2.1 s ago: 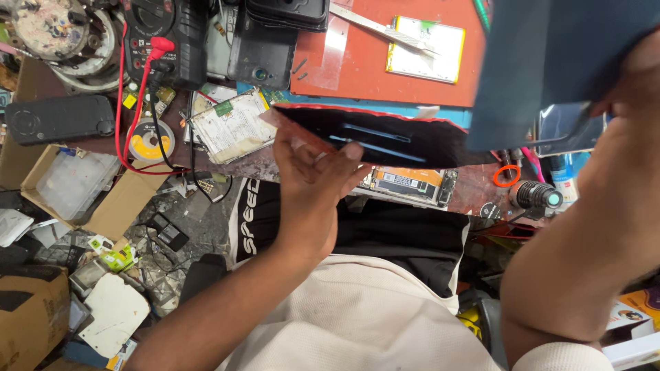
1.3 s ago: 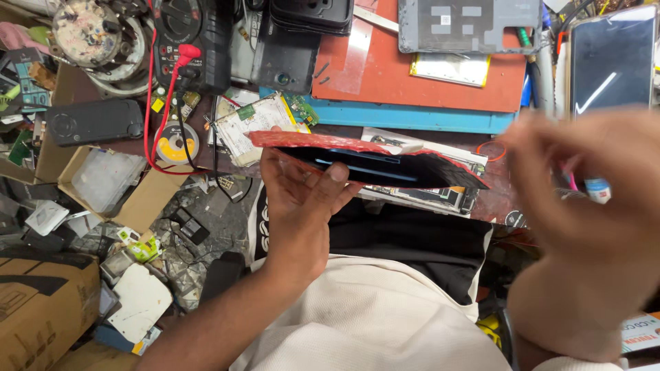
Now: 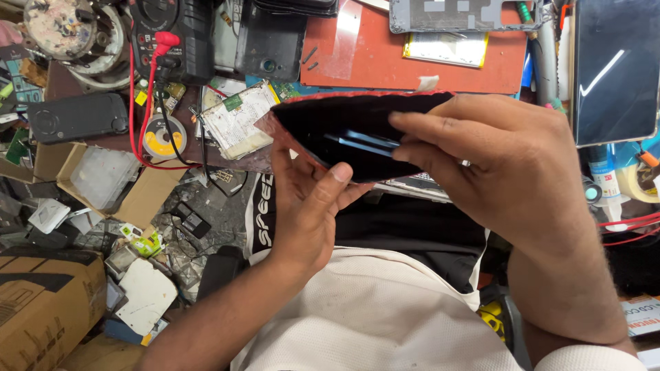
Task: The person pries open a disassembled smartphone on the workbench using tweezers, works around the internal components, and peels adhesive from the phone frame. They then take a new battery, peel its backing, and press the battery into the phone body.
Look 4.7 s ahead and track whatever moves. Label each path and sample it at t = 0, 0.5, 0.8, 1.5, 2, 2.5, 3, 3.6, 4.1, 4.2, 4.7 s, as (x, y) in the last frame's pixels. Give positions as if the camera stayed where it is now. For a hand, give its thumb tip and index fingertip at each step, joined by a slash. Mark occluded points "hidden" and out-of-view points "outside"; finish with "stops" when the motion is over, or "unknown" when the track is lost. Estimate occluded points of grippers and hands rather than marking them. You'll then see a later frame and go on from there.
red bubble-wrap pouch: (356, 129) (357, 127) (378, 132) (361, 147) (350, 156) (353, 155) (365, 157) (372, 165) (339, 197) (335, 200) (332, 205)
blue phone midframe: (369, 141) (372, 118) (484, 52) (555, 6) (440, 15) stops
thin black phone bezel: hidden hidden hidden hidden hidden hidden (434, 158) (527, 184) (483, 46) (456, 37) (448, 53)
left hand: (342, 169)/(305, 127) (349, 160)/(312, 124) (344, 157)/(308, 121) (324, 164)/(297, 138) (314, 169)/(278, 133) (328, 181)/(277, 137) (350, 191)/(280, 136) (345, 182)/(306, 139) (327, 215)/(286, 157) (329, 214)/(280, 153) (322, 246)/(281, 159)
right hand: (398, 154)/(400, 122) (434, 128)/(445, 111) (572, 72)/(584, 54) outside (515, 107)/(523, 89) (412, 176)/(428, 158) (447, 152)/(460, 145) (560, 197)/(575, 183) (532, 101)/(547, 76) (518, 100)/(532, 76) (461, 277)/(429, 248)

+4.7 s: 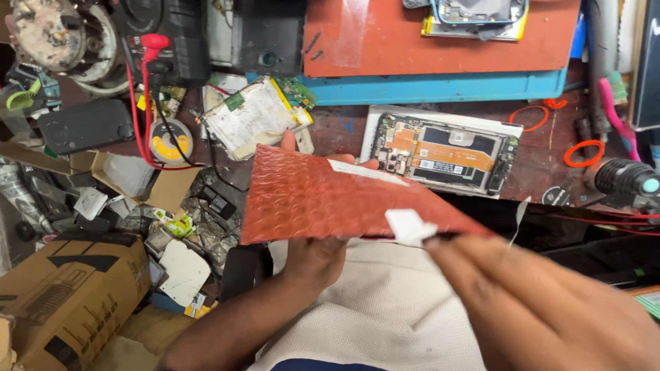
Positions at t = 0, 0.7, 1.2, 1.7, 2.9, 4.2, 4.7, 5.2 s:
red bubble-wrap pouch: (345, 201) (395, 211) (413, 190) (422, 166) (418, 165) (611, 19) (623, 22) (641, 27)
small black camera module: hidden hidden hidden hidden (460, 197) hidden outside (552, 213)
left hand: (337, 245)/(292, 147) (389, 261)/(288, 164) (403, 239)/(305, 151) (411, 223)/(312, 140) (396, 208)/(307, 131) (527, 27)/outside unknown
right hand: (489, 280)/(452, 250) (546, 212)/(528, 182) (440, 177)/(435, 161) (496, 171)/(493, 155) (470, 219)/(484, 211) outside outside (530, 186)/(544, 165)

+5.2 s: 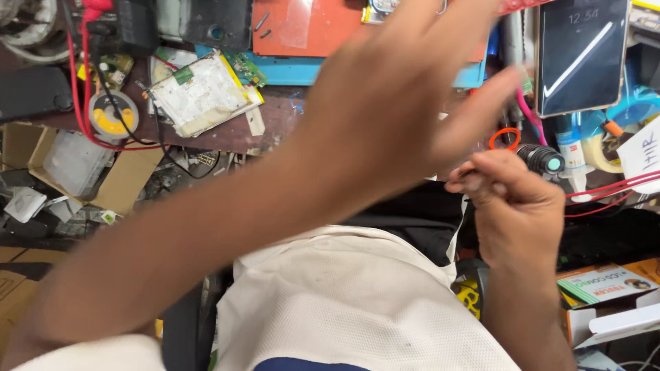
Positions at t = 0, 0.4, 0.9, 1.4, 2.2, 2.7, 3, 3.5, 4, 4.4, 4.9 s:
small black camera module: (485, 196) (418, 247) (414, 269) (415, 303) (372, 130) (356, 126) (352, 124) (353, 132) stops
disassembled smartphone body: (379, 143) (379, 143) (379, 143) (379, 143) (379, 143) (379, 143) (379, 143) (364, 142) (364, 143) stops
left hand: (562, 65)/outside (400, 265)/(382, 243) (408, 284)/(386, 249) (368, 266)/(349, 243) (363, 193)/(338, 139) (366, 194)/(338, 147) (344, 126)/(338, 124) (347, 126)/(337, 129) stops
right hand: (468, 175)/(478, 155) (424, 250)/(437, 247) (422, 277)/(441, 276) (423, 304)/(403, 266) (380, 125)/(388, 90) (360, 126)/(377, 74) (400, 125)/(402, 112) (353, 149)/(356, 128) (360, 154)/(359, 133) (357, 150)/(354, 129) (364, 153)/(367, 136)

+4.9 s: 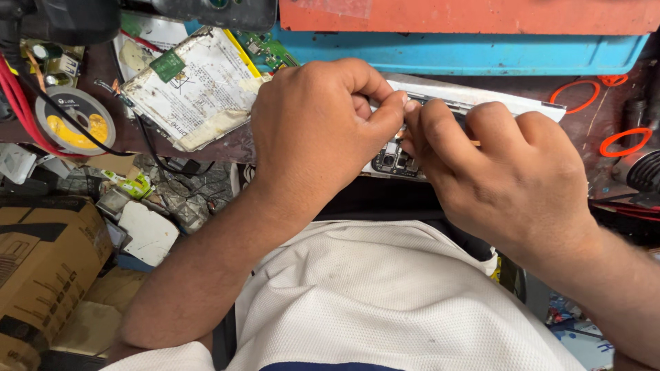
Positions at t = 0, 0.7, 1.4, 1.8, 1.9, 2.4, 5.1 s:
small black camera module: (405, 104) (402, 115) (382, 119) (381, 109) (381, 105) (393, 88) (393, 88)
disassembled smartphone body: (433, 139) (460, 152) (444, 148) (448, 144) (448, 141) (451, 121) (444, 114)
left hand: (405, 97)/(382, 102) (400, 119)/(372, 112) (377, 119)/(354, 117) (371, 104)/(354, 104) (371, 98)/(357, 100) (441, 170)/(446, 153) unknown
right hand: (420, 137)/(426, 113) (428, 173)/(442, 149) (410, 178)/(418, 148) (454, 170)/(465, 162) (471, 148)/(484, 142) (481, 92)/(493, 82) (644, 89)/(659, 60)

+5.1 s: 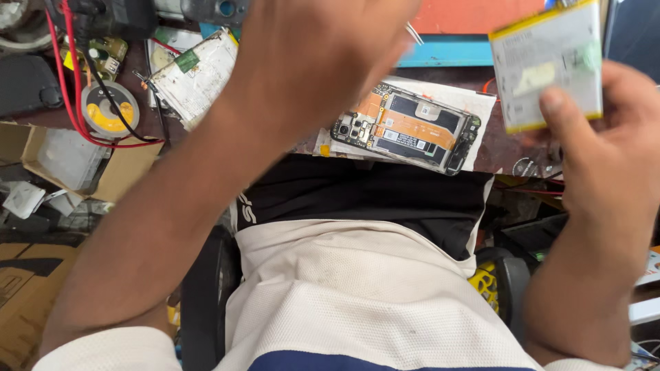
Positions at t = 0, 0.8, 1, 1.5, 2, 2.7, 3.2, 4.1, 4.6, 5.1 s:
disassembled smartphone body: (406, 128) (394, 141) (392, 143) (391, 148) (395, 149) (400, 139) (398, 129) (383, 123) stops
yellow-edged realme battery: (547, 65) (475, 118) (472, 119) (472, 124) (477, 126) (583, 172) (583, 152) (428, 145) (422, 135) (423, 134)
right hand: (546, 95)/(555, 75) (481, 146)/(484, 131) (480, 150)/(484, 133) (481, 158)/(483, 148) (488, 162)/(490, 149) (600, 216)/(579, 189) (562, 180)/(583, 146) (443, 146)/(453, 117) (435, 136)/(455, 119) (454, 159)/(481, 129)

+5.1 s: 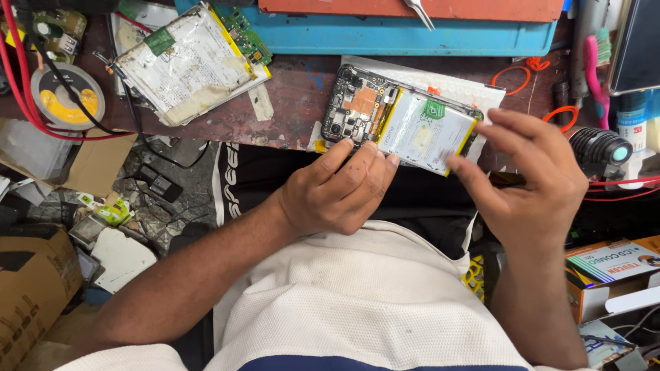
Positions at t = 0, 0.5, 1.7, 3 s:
disassembled smartphone body: (384, 111) (388, 117) (413, 127) (398, 130)
yellow-edged realme battery: (426, 130) (426, 130) (437, 139) (437, 139)
left hand: (385, 168)/(395, 156) (380, 173)/(390, 161) (424, 126)/(420, 107) (433, 90)/(432, 73)
right hand: (453, 154)/(483, 124) (439, 160)/(457, 127) (426, 174)/(467, 111) (416, 161)/(445, 120)

